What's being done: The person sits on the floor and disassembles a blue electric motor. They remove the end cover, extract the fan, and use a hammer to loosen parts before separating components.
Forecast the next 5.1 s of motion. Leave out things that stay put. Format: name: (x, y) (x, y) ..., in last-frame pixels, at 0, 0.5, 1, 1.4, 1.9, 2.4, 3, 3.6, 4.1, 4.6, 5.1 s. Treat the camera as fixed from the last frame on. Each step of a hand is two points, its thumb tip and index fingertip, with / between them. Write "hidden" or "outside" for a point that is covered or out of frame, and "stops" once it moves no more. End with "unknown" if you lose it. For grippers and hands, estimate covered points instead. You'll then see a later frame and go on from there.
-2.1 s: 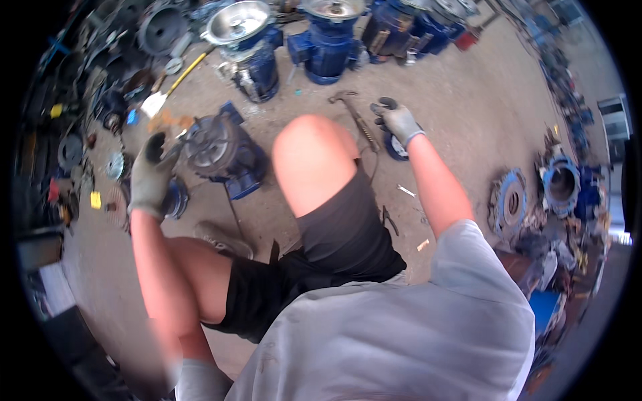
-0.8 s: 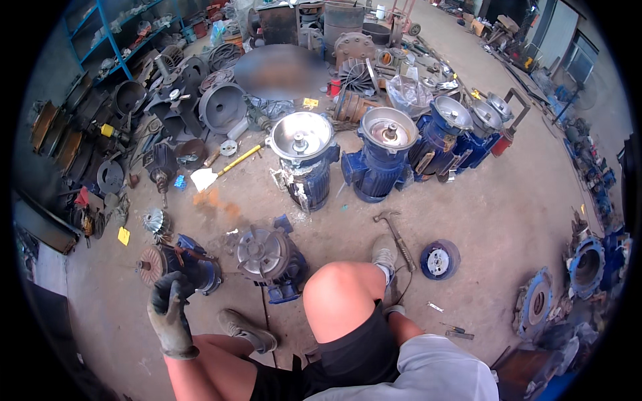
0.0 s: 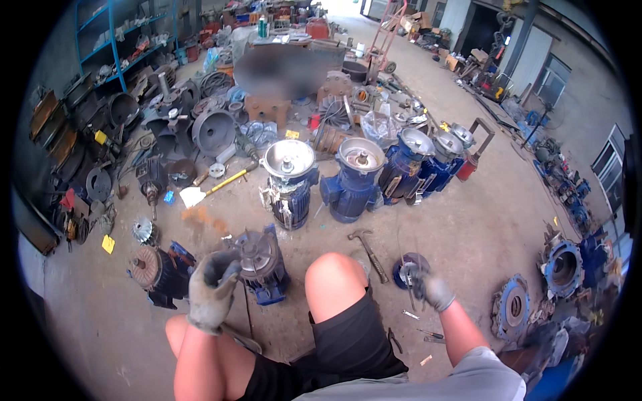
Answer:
U-shaped metal rod puller: (412, 291) (214, 190) (220, 203) (246, 195) (242, 201) (240, 203) (240, 207) (219, 220) (190, 247) (193, 245) (236, 217)
claw hammer: (368, 252) (368, 252) (368, 252) (368, 252) (368, 252) (368, 252) (368, 252) (367, 251) (366, 250) (369, 253) (426, 245)
left hand: (234, 270)/(233, 256) (255, 242)/(245, 211) (221, 222)/(226, 209) (233, 224)/(240, 212) (235, 225)/(240, 213) (236, 229)/(237, 217) (238, 233)/(242, 223) (254, 258)/(233, 233) (245, 254)/(226, 235) (251, 254)/(232, 236) (262, 258)/(240, 236)
right hand: (411, 274)/(403, 274) (264, 245)/(254, 233) (248, 245)/(247, 237) (258, 246)/(260, 240) (258, 246)/(261, 239) (259, 249)/(262, 242) (257, 254)/(255, 246) (269, 236)/(265, 229) (376, 263)/(379, 262) (377, 270)/(379, 271) (421, 260)/(413, 254)

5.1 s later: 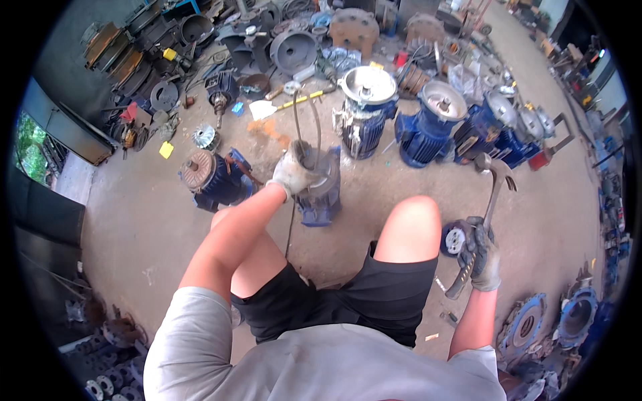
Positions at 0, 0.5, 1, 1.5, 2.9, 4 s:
claw hammer: (488, 216) (351, 184) (346, 169) (344, 159) (345, 163) (326, 144)
left hand: (323, 175)/(307, 149) (331, 164)/(314, 142) (327, 163)/(306, 144) (328, 162)/(306, 143) (331, 159)/(307, 138) (321, 167)/(306, 137)
right hand: (478, 229)/(471, 220) (343, 186)/(341, 187) (337, 164)/(329, 173) (335, 164)/(331, 174) (338, 162)/(331, 178) (325, 141)/(314, 162)

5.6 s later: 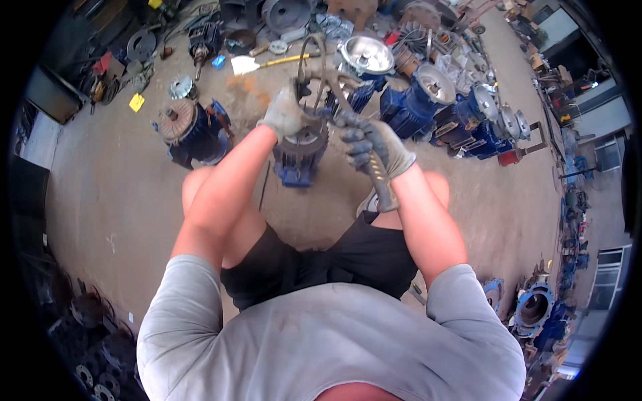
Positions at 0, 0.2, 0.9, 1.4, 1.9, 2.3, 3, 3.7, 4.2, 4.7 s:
U-shaped metal rod puller: (313, 68) (317, 69) (314, 74) (320, 66) (322, 71) (326, 75) (303, 76) (309, 96) (303, 83) (315, 89)
claw hammer: (349, 120) (355, 129) (355, 103) (347, 131) (352, 109) (354, 112) (349, 101) (365, 134) (342, 95) (354, 115)
metal motor fan: (305, 128) (310, 125) (307, 126) (308, 126) (309, 129) (309, 127) (303, 130) (298, 129) (288, 129) (303, 131)
left hand: (317, 116)/(305, 84) (325, 117)/(313, 82) (321, 119)/(304, 78) (321, 117)/(314, 82) (321, 117)/(309, 82) (323, 119)/(310, 83) (316, 117)/(301, 77) (332, 108)/(298, 92) (317, 104)/(294, 88) (321, 111)/(303, 94)
right hand: (351, 114)/(342, 121) (351, 121)/(345, 128) (363, 102)/(350, 112) (343, 123)/(335, 135) (354, 105)/(347, 123) (356, 109)/(347, 124) (350, 88)/(344, 106) (357, 106)/(349, 115) (344, 95)/(336, 108) (351, 111)/(342, 126)

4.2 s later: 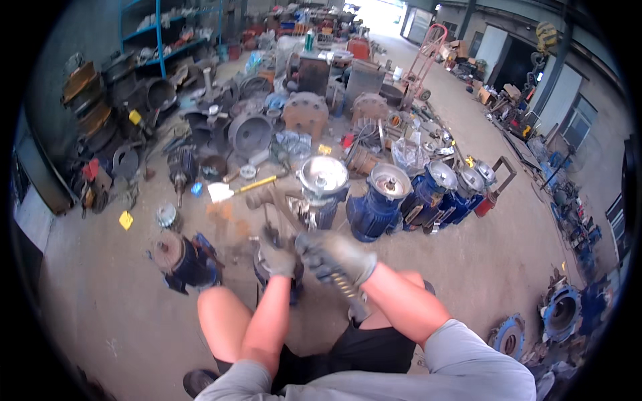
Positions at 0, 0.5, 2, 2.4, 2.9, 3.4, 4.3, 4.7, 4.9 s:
U-shaped metal rod puller: (275, 219) (286, 222) (280, 212) (281, 208) (279, 212) (279, 216) (204, 214) (165, 212) (178, 199)
claw hammer: (303, 236) (317, 249) (318, 255) (316, 248) (319, 233) (314, 239) (420, 280) (441, 364) (454, 367)
metal motor fan: (269, 261) (283, 260) (271, 259) (272, 256) (275, 254) (278, 257) (253, 236) (227, 241) (240, 240)
left hand: (290, 236)/(268, 224) (295, 241)/(277, 228) (288, 239)/(273, 223) (287, 236)/(272, 223) (290, 239)/(275, 224) (290, 241)/(276, 224) (247, 220)/(239, 205) (209, 225)/(210, 209) (223, 223)/(225, 208)
right hand: (305, 235)/(301, 248) (313, 246)/(309, 259) (305, 236)/(304, 250) (307, 232)/(306, 245) (315, 231)/(313, 244) (313, 239)/(314, 255) (421, 271)/(414, 273) (443, 358)/(446, 363) (457, 361)/(458, 363)

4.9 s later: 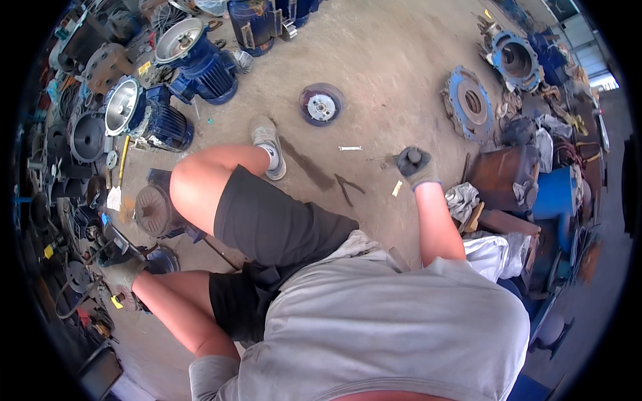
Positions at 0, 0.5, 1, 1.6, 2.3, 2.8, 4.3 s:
U-shaped metal rod puller: (75, 286) (94, 283) (68, 293) (111, 271) (105, 278) (107, 272) (108, 246)
claw hammer: (412, 157) (378, 115) stops
metal motor fan: (120, 243) (137, 234) (134, 231) (177, 239) (181, 231) (185, 232) (226, 237)
left hand: (98, 254)/(93, 240) (111, 248)/(100, 235) (78, 274)/(66, 242) (129, 262)/(122, 245) (121, 280)/(108, 252) (124, 280)/(115, 243) (122, 268)/(118, 225)
right hand: (412, 146)/(417, 149) (343, 141)/(343, 144) (106, 225)/(91, 196) (130, 235)/(130, 233) (137, 234)/(131, 234) (132, 233)/(128, 232) (154, 232)/(147, 225)

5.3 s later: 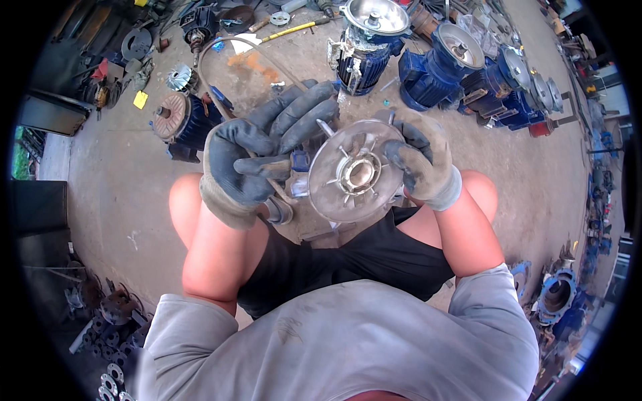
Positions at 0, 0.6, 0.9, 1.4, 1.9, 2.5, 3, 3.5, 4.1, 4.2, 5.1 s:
U-shaped metal rod puller: (251, 100) (243, 49) (196, 81) (102, 184) (144, 286) (259, 326) (255, 297) hidden hidden hidden hidden
metal motor fan: (358, 172) (325, 172) (335, 150) (439, 238) (413, 80) (209, 275) (209, 275) (209, 275) hidden hidden hidden
blue electric motor: (299, 165) (299, 165) (299, 165) (299, 165) (299, 165) (299, 165) (299, 165) (299, 165) (305, 102) (305, 94) (294, 62)
left hand: (256, 127)/(309, 92) (310, 146)/(315, 94) (258, 101)/(247, 46) (104, 168)/(107, 139) (147, 291)/(145, 280) (260, 326)/(257, 324) (262, 297)/(267, 297) (112, 132)/(124, 117) (285, 106)/(270, 100) (279, 99)/(267, 99) (281, 64)/(272, 49)
right hand: (390, 154)/(388, 140) (351, 182)/(341, 172) (384, 163)/(380, 144) (452, 246)/(452, 244) (434, 117)/(428, 86) (177, 259)/(180, 247) (489, 165)/(476, 145) (379, 84)/(392, 81) (321, 86)/(328, 82) (307, 74)/(309, 70) (277, 40)/(278, 41)

